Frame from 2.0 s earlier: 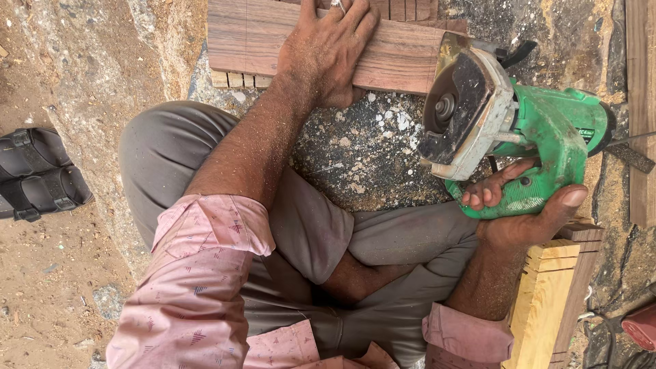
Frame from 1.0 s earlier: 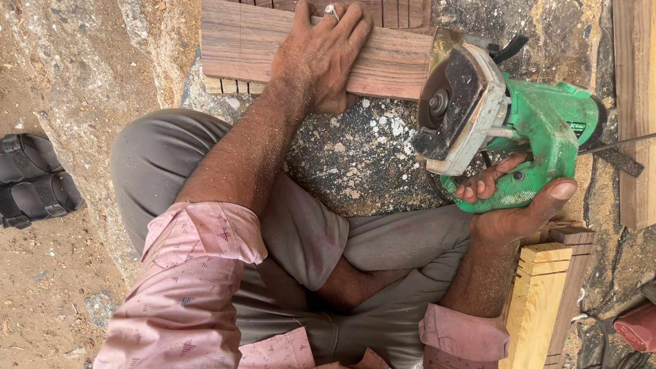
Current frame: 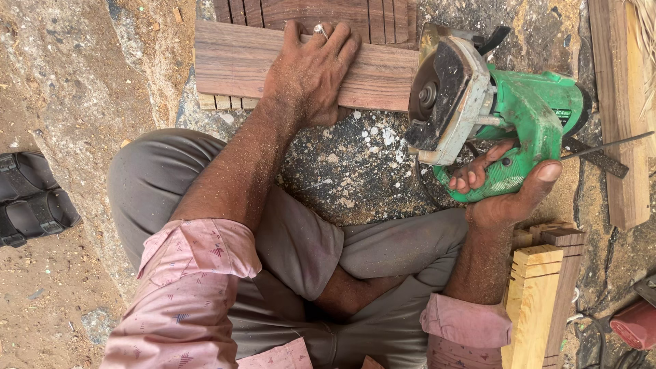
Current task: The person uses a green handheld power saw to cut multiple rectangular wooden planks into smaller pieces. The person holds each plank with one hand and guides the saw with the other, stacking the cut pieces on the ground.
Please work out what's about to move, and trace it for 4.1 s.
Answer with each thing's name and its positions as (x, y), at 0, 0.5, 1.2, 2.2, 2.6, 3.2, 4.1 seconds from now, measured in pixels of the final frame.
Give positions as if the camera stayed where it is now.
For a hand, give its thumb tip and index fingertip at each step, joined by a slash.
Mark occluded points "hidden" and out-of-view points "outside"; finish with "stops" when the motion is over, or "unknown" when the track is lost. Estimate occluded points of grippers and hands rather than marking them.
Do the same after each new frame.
green handheld power saw: (498, 109) (496, 110) (493, 84) (502, 140) (506, 103) (520, 89) (500, 147)
reddish-brown wooden plank: (320, 69) (320, 71) (312, 71) (316, 76) (315, 77) (319, 75) (286, 75)
left hand: (338, 117)/(352, 36) (340, 117)/(350, 38) (335, 118)/(346, 40) (336, 120)/(337, 44) (324, 116)/(337, 44) (331, 114)/(336, 41) (279, 48)/(263, 55)
right hand: (566, 181)/(496, 167) (565, 175)/(495, 163) (564, 137)/(497, 127) (544, 203)/(490, 182) (550, 152)/(501, 140) (642, 102)/(603, 56) (572, 171)/(578, 162)

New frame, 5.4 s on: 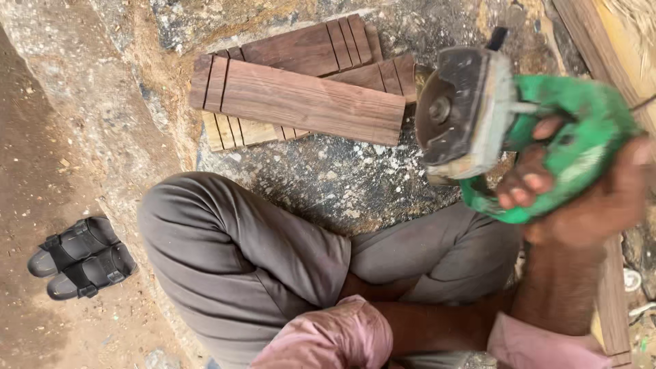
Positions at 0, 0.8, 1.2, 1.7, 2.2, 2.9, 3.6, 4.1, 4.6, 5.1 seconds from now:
green handheld power saw: (521, 131) (448, 171) (442, 158) (443, 159) (441, 156) (442, 146) (438, 133) (438, 122) (430, 75) (455, 165)
reddish-brown wooden plank: (297, 99) (292, 109) (289, 110) (290, 110) (293, 110) (295, 109) (296, 111) (296, 113) (292, 116) (289, 112)
left hand: (469, 253)/(456, 227) (339, 152)/(319, 84) (339, 148)/(314, 83) (341, 151)/(317, 83) (341, 148)/(317, 81) (341, 148)/(317, 81) (340, 148)/(317, 82) (338, 147)/(315, 85) (334, 151)/(313, 87) (331, 149)/(310, 84)
right hand: (650, 160)/(545, 166) (525, 224)/(456, 206) (500, 217)/(450, 206) (505, 222)/(454, 210) (499, 220)/(454, 207) (499, 207)/(453, 199) (490, 187)/(447, 181) (490, 164)/(447, 164) (479, 90)/(436, 96) (523, 226)/(464, 208)

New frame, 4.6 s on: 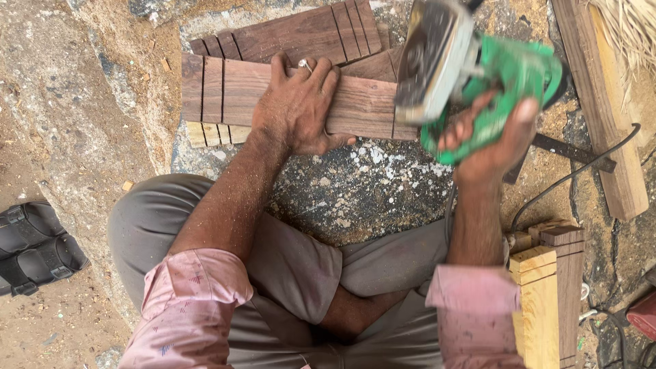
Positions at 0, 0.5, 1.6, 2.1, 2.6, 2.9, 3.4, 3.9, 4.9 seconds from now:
green handheld power saw: (477, 74) (488, 174) (526, 59) (493, 162) (493, 152) (486, 171) (523, 150) (495, 137) (516, 138)
reddish-brown wooden plank: (300, 100) (293, 95) (297, 94) (292, 107) (540, 301) (592, 358) (590, 276) stops
pale plank with one brown face: (374, 67) (374, 67) (374, 67) (374, 67) (374, 67) (374, 67) (374, 67) (374, 67) (333, 49)
dark brown grooved plank: (289, 36) (289, 36) (289, 36) (289, 36) (289, 36) (289, 36) (289, 36) (319, 10) (456, 49)
left hand: (350, 145)/(327, 69) (345, 143)/(323, 65) (336, 141)/(327, 63) (335, 155)/(335, 70) (581, 364)/outside outside outside (319, 29)/outside (334, 43)/(335, 24)
right hand: (536, 101)/(477, 97) (560, 247)/(491, 218) outside/(567, 59) (574, 172)/(558, 154) (517, 173)/(518, 161) (528, 190)/(516, 163) (592, 167)/(565, 153) (564, 168)/(567, 147) (583, 182)/(586, 158)

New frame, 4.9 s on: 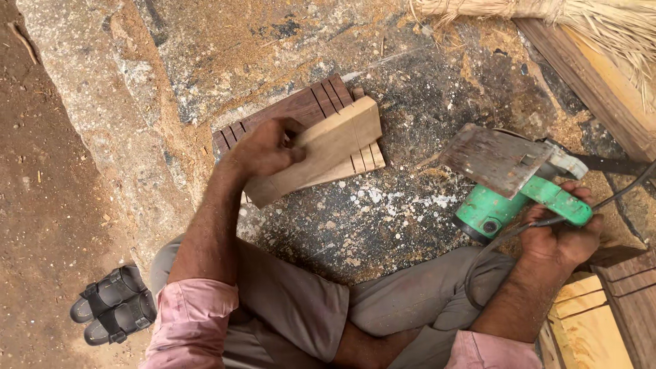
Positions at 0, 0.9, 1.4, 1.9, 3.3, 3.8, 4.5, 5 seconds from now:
green handheld power saw: (512, 184) (508, 183) (502, 168) (430, 216) (430, 202) (430, 200) (429, 200) (424, 193)
pale plank with one brown face: (313, 152) (303, 150) (311, 160) (307, 171) stops
left hand: (304, 154)/(305, 139) (322, 147)/(301, 139) (327, 191)/(312, 127) (332, 200)/(310, 144) (326, 200)/(308, 139) stops
right hand: (602, 219)/(587, 196) (596, 206)/(584, 200) (591, 173)/(552, 167) (488, 264)/(452, 234) (490, 264)/(444, 248) (491, 260)/(445, 246) (484, 259)/(444, 244) (476, 249)/(437, 236)

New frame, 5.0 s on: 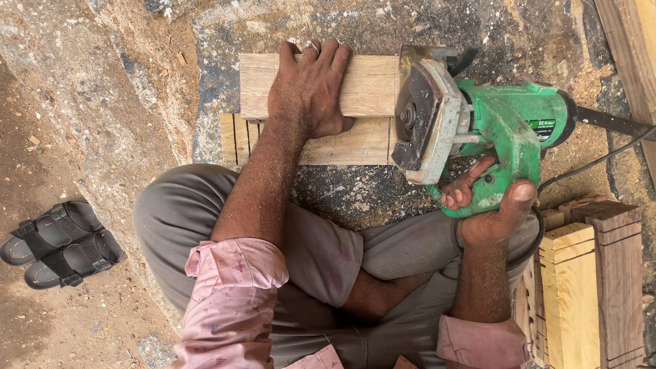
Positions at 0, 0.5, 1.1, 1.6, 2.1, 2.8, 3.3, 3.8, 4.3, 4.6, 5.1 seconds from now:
green handheld power saw: (478, 128) (478, 123) (477, 111) (480, 93) (489, 31) (485, 134) (492, 34) (522, 122) (508, 131) (503, 129) (507, 120)
pale plank with one brown face: (332, 86) (331, 86) (331, 88) (331, 90) (330, 90) (328, 90) (326, 89) (324, 91) (319, 78) (321, 75) (356, 69)
left hand: (347, 127)/(339, 48) (347, 130)/(339, 48) (346, 129)/(339, 49) (345, 127)/(340, 51) (348, 129)/(336, 61) (342, 129)/(331, 57) (341, 125)/(330, 56) (343, 132)/(328, 58) (335, 128)/(331, 52) (336, 122)/(331, 42) (380, 52)/outside
right hand: (532, 194)/(477, 176) (536, 191)/(478, 173) (530, 171)/(481, 154) (531, 147)/(483, 134) (570, 49)/(493, 57) (539, 197)/(488, 176) (549, 45)/(491, 49) (629, 127)/(609, 99) (598, 128)/(595, 126) (591, 134)/(591, 125) (598, 128)/(598, 119)

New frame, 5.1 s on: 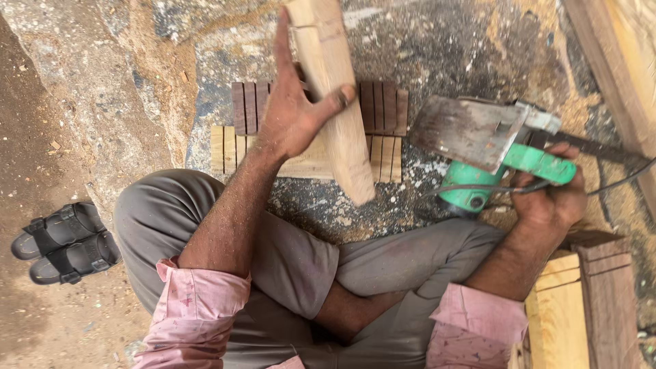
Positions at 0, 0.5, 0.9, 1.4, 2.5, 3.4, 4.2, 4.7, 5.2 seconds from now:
green handheld power saw: (487, 152) (488, 149) (489, 142) (490, 140) (496, 146) (554, 154) (460, 161) (459, 150) (455, 124)
pale plank with one brown face: (333, 100) (362, 106) (365, 113) (365, 112) (332, 96) (316, 113) (324, 110) stops
left hand: (353, 86)/(273, 13) (380, 124)/(332, 21) (384, 131)/(333, 26) (379, 133)/(345, 32) (305, 91)/(401, 91) (332, 146)/(344, 68) (348, 150)/(339, 73) stops
right hand: (572, 162)/(570, 153) (566, 160)/(569, 151) (565, 153)/(572, 146) (565, 153)/(572, 145) (560, 154)/(566, 149) outside/(585, 177) (504, 221)/(469, 203) (495, 206)/(470, 189) (485, 177)/(466, 167)

